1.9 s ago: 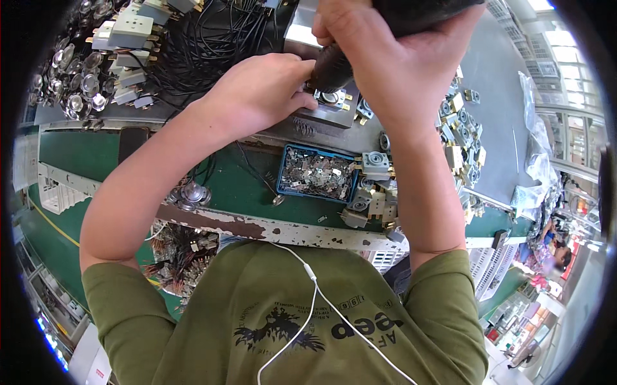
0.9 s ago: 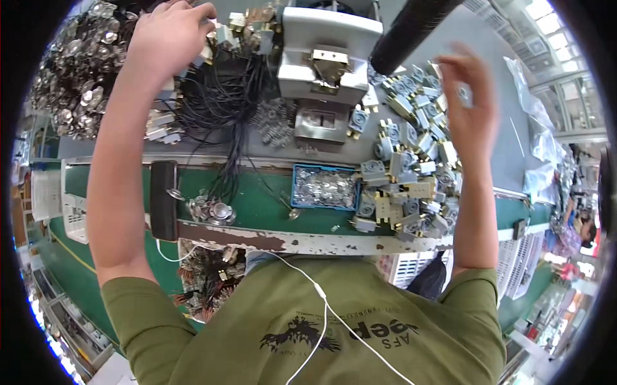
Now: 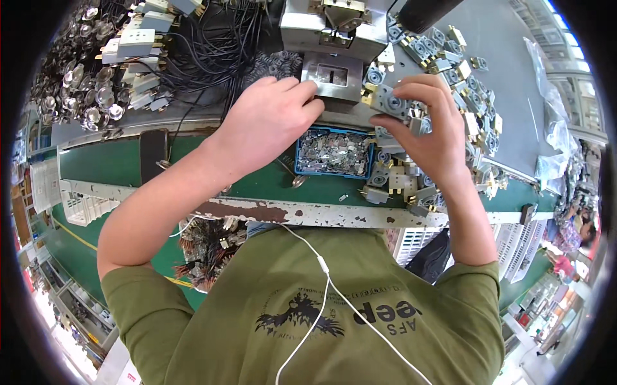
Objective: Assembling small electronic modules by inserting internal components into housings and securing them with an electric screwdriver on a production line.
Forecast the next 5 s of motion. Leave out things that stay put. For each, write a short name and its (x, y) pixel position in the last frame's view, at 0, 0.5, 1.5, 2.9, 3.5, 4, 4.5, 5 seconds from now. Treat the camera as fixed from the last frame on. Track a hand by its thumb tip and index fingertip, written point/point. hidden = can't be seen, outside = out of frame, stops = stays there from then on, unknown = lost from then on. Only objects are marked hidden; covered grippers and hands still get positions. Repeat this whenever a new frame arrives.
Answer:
grey housing with brass terminals: (388, 101) (350, 76) hidden (337, 76) stops
round metal capsule on black lead: (298, 181) (298, 181) (298, 181) hidden hidden (376, 145) (376, 145) (373, 116)
left hand: (299, 119)/(307, 112) (285, 92)/(298, 77) (265, 74)/(283, 53) (221, 68)/(233, 48) (260, 61)/(265, 46) (329, 76)/(330, 69) (332, 79)/(331, 72) (307, 116)/(324, 103)
right hand: (380, 120)/(397, 88) (355, 92)/(352, 73) (305, 62)/(304, 34) (306, 140)/(305, 125) (362, 116)/(351, 95) (366, 155)/(360, 120) (369, 156)/(371, 126) (372, 118)/(357, 102)

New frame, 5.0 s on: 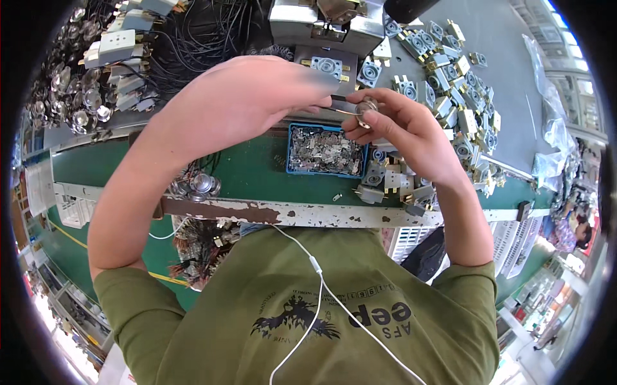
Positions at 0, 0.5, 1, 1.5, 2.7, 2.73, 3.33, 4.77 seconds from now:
black electric screwdriver: (410, 8) (410, 8) (410, 8) (410, 8) (487, 5) (492, 8) outside outside
round metal capsule on black lead: (366, 113) (349, 92) (327, 100) (324, 123) (327, 68) stops
left hand: (295, 114)/(314, 100) (300, 100)/(298, 92) (284, 106)/(292, 98) (303, 126)/(288, 111) (297, 73)/(326, 58) stops
right hand: (365, 115)/(349, 98) (371, 98)/(354, 81) (349, 88)/(331, 92) (332, 137)/(318, 106) unknown

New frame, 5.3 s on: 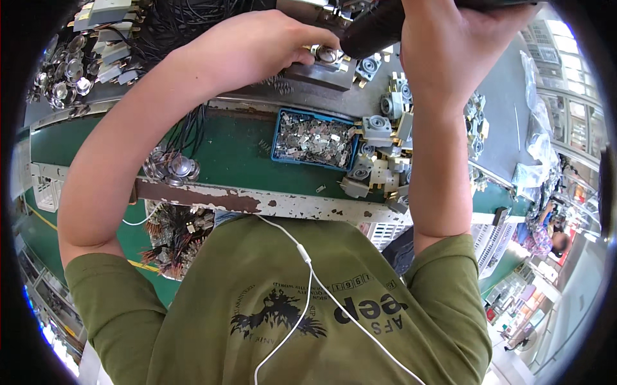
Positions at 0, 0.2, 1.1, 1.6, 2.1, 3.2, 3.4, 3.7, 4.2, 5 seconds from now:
black electric screwdriver: (410, 13) (416, 25) outside outside outside outside outside outside outside (515, 3)
grey housing with brass terminals: (328, 59) (328, 59) (328, 59) (328, 59) (328, 59) (328, 59) (328, 59) (328, 59) (328, 59) (332, 75)
round metal capsule on black lead: (327, 55) (326, 54) (329, 54) (329, 54) (329, 54) (329, 54) (329, 54) (329, 54) (329, 54) (328, 69)
left hand: (299, 59)/(325, 44) (293, 60)/(311, 45) (319, 152)/(328, 141) (316, 149)/(328, 141) (312, 114)/(317, 109) (295, 69)/(295, 58) (294, 70)/(295, 60) (296, 62)/(296, 48) (305, 64)/(298, 45) (311, 83)/(324, 67)

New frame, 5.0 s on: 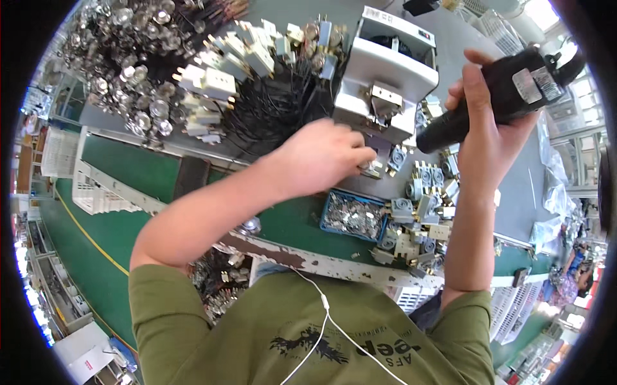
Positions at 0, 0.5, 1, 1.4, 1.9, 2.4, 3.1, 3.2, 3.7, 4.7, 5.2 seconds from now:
black electric screwdriver: (494, 96) (457, 95) stops
grey housing with brass terminals: (371, 166) (284, 37) hidden hidden hidden hidden hidden hidden hidden hidden hidden
grey housing with brass terminals: hidden hidden (433, 134) (433, 140) (439, 152) (381, 150) (367, 146) stops
bunch of black leads with metal capsules: (248, 226) (248, 226) (248, 226) (248, 226) (248, 226) (248, 226) (247, 220) (248, 221) (222, 212) (224, 212) (215, 209)
left hand: (355, 170)/(366, 158) (279, 43)/(287, 29) (310, 148)/(316, 133) (305, 216)/(307, 208) (307, 201)/(315, 192) (248, 138)/(256, 125) (262, 193)/(248, 182) (264, 192)/(247, 181) (242, 166)/(229, 165) (247, 177)/(235, 170) (239, 170)/(227, 165)
right hand: (471, 64)/(501, 51) (494, 127)/(506, 110) (440, 141)/(432, 121) (437, 149)/(431, 127) (440, 168)/(439, 138) (376, 163)/(374, 137) (360, 159)/(359, 134) (343, 183)/(337, 154) (261, 178)/(265, 167) (299, 195)/(296, 186) (277, 215)/(297, 163)

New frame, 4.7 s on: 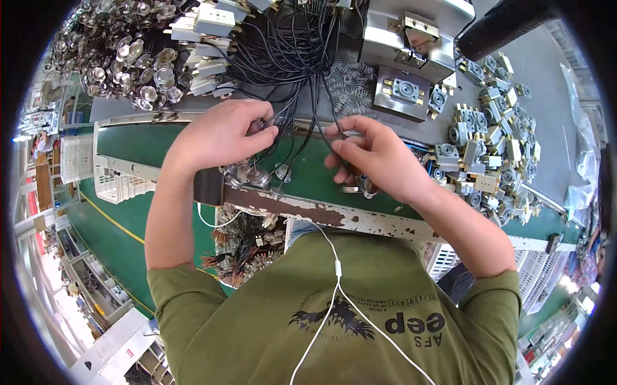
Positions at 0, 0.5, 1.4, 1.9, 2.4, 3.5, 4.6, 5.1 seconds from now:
round metal capsule on black lead: (369, 188) (366, 196) (360, 212) (341, 189) (376, 204) (431, 163) (427, 131) (424, 121)
bunch of black leads with metal capsules: (249, 174) (239, 172) (244, 173) hidden hidden (274, 176) stops
left hand: (271, 133)/(257, 128) (261, 126)/(247, 123) (270, 132)/(254, 126) (305, 149)/(311, 140) (296, 157)/(308, 147) (405, 89)/(406, 81) (369, 116)/(375, 109) (368, 114)/(371, 102)
right hand: (332, 147)/(328, 137) (310, 172)/(326, 113) (339, 146)/(335, 138) (340, 164)/(337, 148) (345, 148)/(335, 140) (414, 165)/(413, 134) (430, 130)/(409, 114) (431, 119)/(407, 101)

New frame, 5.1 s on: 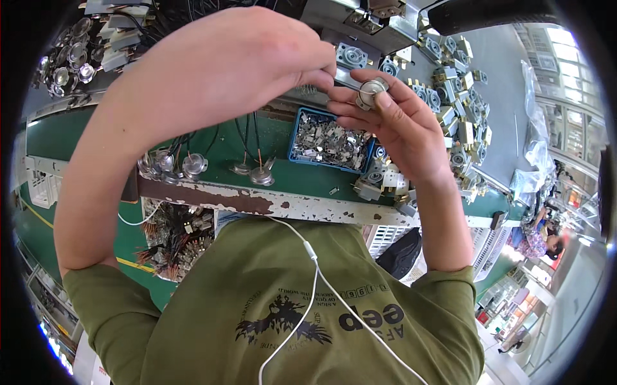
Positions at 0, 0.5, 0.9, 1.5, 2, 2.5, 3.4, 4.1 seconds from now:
black electric screwdriver: (487, 12) (487, 12) (487, 12) (487, 12) (487, 12) (531, 48) (520, 4) outside
round metal capsule on black lead: (372, 93) (366, 100) (364, 116) (337, 134) (341, 57) (344, 61) stops
left hand: (302, 82)/(307, 68) (303, 96)/(315, 86) (320, 121)/(316, 99) (314, 145)/(341, 123) (323, 62)/(341, 48) (328, 66)/(350, 48) (322, 63)/(343, 53) (326, 63)/(349, 49)
right hand: (380, 92)/(351, 71) (375, 100)/(351, 85) (348, 133)/(358, 96) (368, 97)/(380, 52) unknown

